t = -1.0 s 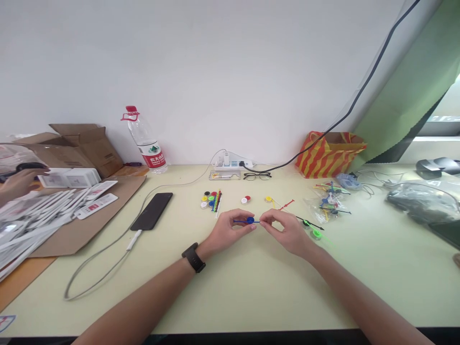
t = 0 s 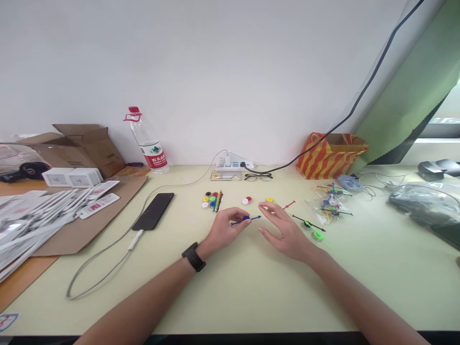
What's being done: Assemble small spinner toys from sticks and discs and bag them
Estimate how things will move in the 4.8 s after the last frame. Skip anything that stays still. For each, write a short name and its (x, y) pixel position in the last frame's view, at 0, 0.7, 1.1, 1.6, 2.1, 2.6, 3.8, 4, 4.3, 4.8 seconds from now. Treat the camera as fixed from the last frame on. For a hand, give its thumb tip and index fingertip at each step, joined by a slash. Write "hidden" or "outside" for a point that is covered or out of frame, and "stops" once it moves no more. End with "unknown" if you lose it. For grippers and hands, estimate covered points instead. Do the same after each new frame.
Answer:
blue plastic arrow stick: (247, 220) (247, 221) (249, 219) (251, 226) (253, 224) (254, 224) (257, 226) (256, 225) stops
blue plastic disc: (247, 218) (246, 219) (249, 218) (254, 222) (251, 222) (253, 222) (255, 225) (255, 224) stops
right hand: (264, 230)/(257, 206) (264, 232)/(261, 204) (265, 227)/(255, 214) (268, 220)/(259, 220) (267, 223)/(259, 215) (268, 225)/(262, 210) (260, 227)/(262, 224) (267, 224)/(267, 219) (270, 217)/(265, 212) (267, 224)/(265, 204)

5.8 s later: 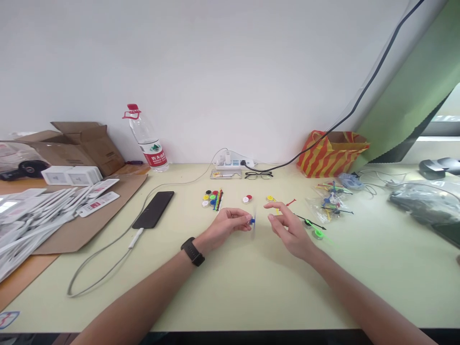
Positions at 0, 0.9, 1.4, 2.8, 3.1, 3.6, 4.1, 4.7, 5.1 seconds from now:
blue plastic arrow stick: (254, 221) (257, 225) (257, 219) (256, 221) (256, 223) (264, 218) (303, 208) (308, 211) (308, 211)
blue plastic disc: (252, 221) (256, 224) (255, 219) (254, 220) (254, 222) (262, 219) (284, 216) (308, 212) (308, 212)
yellow plastic arrow stick: (277, 212) (277, 212) (277, 212) (277, 212) (277, 212) (277, 212) (277, 212) (277, 212) (278, 229)
right hand: (270, 218)/(264, 212) (261, 227)/(262, 223) (270, 216)/(268, 201) (267, 220)/(264, 217) (265, 223)/(262, 220) (268, 222)/(264, 221) (305, 207)/(306, 211) (278, 219)/(274, 221) (277, 221)/(273, 223)

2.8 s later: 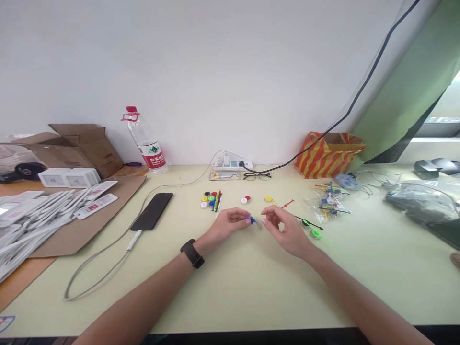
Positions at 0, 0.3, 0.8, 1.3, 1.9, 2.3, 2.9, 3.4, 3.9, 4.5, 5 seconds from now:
blue plastic arrow stick: (254, 221) (254, 223) (262, 219) (300, 208) (306, 211) stops
blue plastic disc: (252, 220) (253, 222) (261, 220) (281, 216) (305, 212) stops
yellow plastic arrow stick: (274, 211) (274, 211) (274, 211) (274, 211) (274, 211) (276, 229) (257, 222) (261, 227) (273, 208) (280, 205) (279, 205)
left hand: (253, 222)/(251, 217) (255, 226)/(252, 220) (252, 220)/(255, 217) (251, 219)/(252, 218) (251, 220)/(253, 220) (252, 220)/(253, 220) (253, 223)/(254, 217) (256, 224)/(254, 232) (247, 213)/(255, 225) (252, 217)/(255, 228) (253, 219)/(253, 219)
right hand: (265, 221)/(263, 218) (264, 223)/(261, 221) (266, 222)/(262, 222) (303, 207)/(304, 211) (276, 220)/(272, 222) (275, 221)/(271, 224) (265, 224)/(261, 222) (262, 223)/(262, 223) (272, 210)/(268, 212) (280, 206)/(275, 204) (277, 209)/(272, 207)

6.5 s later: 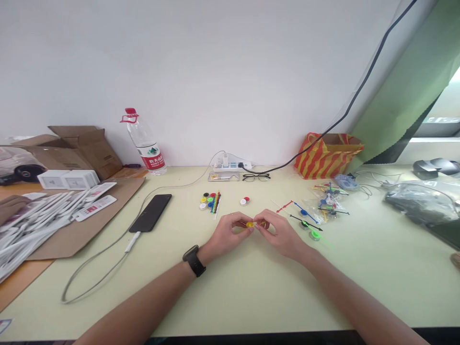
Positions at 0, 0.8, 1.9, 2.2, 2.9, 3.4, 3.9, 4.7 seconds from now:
left hand: (255, 229)/(258, 226) (250, 221)/(250, 214) (251, 223)/(249, 220) (254, 229)/(252, 223) (252, 223)/(250, 219) (253, 223)/(251, 219) (254, 226)/(253, 221) (254, 226)/(254, 222)
right hand: (259, 226)/(254, 226) (265, 217)/(263, 208) (263, 219)/(265, 214) (259, 224)/(262, 218) (265, 215)/(267, 202) (263, 217)/(265, 210) (261, 222)/(262, 214) (259, 225)/(261, 217)

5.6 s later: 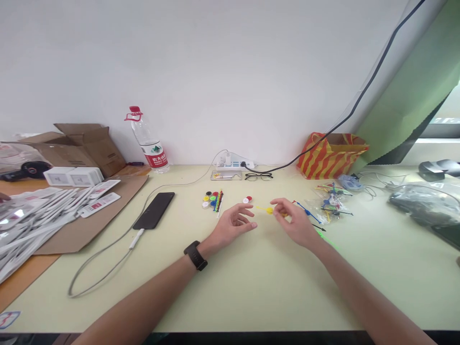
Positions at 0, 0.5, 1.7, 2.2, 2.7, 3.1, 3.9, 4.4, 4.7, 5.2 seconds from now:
yellow plastic arrow stick: (272, 210) (297, 207) stops
yellow plastic disc: (270, 211) (298, 209) hidden (293, 212) stops
white plastic disc: (246, 200) (246, 200) (254, 222) (257, 231) (252, 225) (254, 222) (252, 221) (253, 219) stops
white plastic arrow stick: hidden hidden hidden (255, 211) (256, 211) (249, 224) (249, 224) (250, 221) (254, 224) (256, 222)
red plastic arrow stick: (290, 204) (290, 204) (264, 213) (263, 207) stops
left hand: (257, 228)/(254, 209) (251, 226)/(252, 214) (252, 228)/(259, 212) (259, 237)/(264, 234) (261, 231)/(258, 224) (260, 227)/(260, 221) (258, 226)/(257, 221) (256, 221)/(256, 221) (255, 221)/(255, 217) (255, 221)/(254, 216)
right hand: (275, 213)/(272, 206) (303, 207)/(302, 207) (273, 216)/(268, 213) (268, 214)/(262, 214) (266, 213)/(265, 208) (263, 218)/(264, 214) (262, 224)/(260, 217) (263, 220)/(261, 215) (266, 215)/(265, 209) (267, 219)/(270, 196)

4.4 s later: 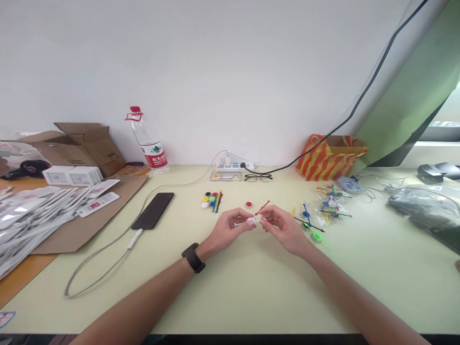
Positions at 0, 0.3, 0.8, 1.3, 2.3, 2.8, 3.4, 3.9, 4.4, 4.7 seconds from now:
white plastic arrow stick: (249, 222) (253, 225) (255, 223) (255, 223) (256, 223) (256, 225) (256, 222) (260, 222) hidden hidden
right hand: (262, 221)/(260, 217) (265, 217)/(265, 211) (266, 221)/(269, 197) (263, 221)/(265, 215) (272, 217)/(267, 216) (266, 223)/(263, 217) (266, 223)/(263, 219) (264, 225)/(261, 221) (290, 214)/(284, 204) (271, 219)/(260, 209)

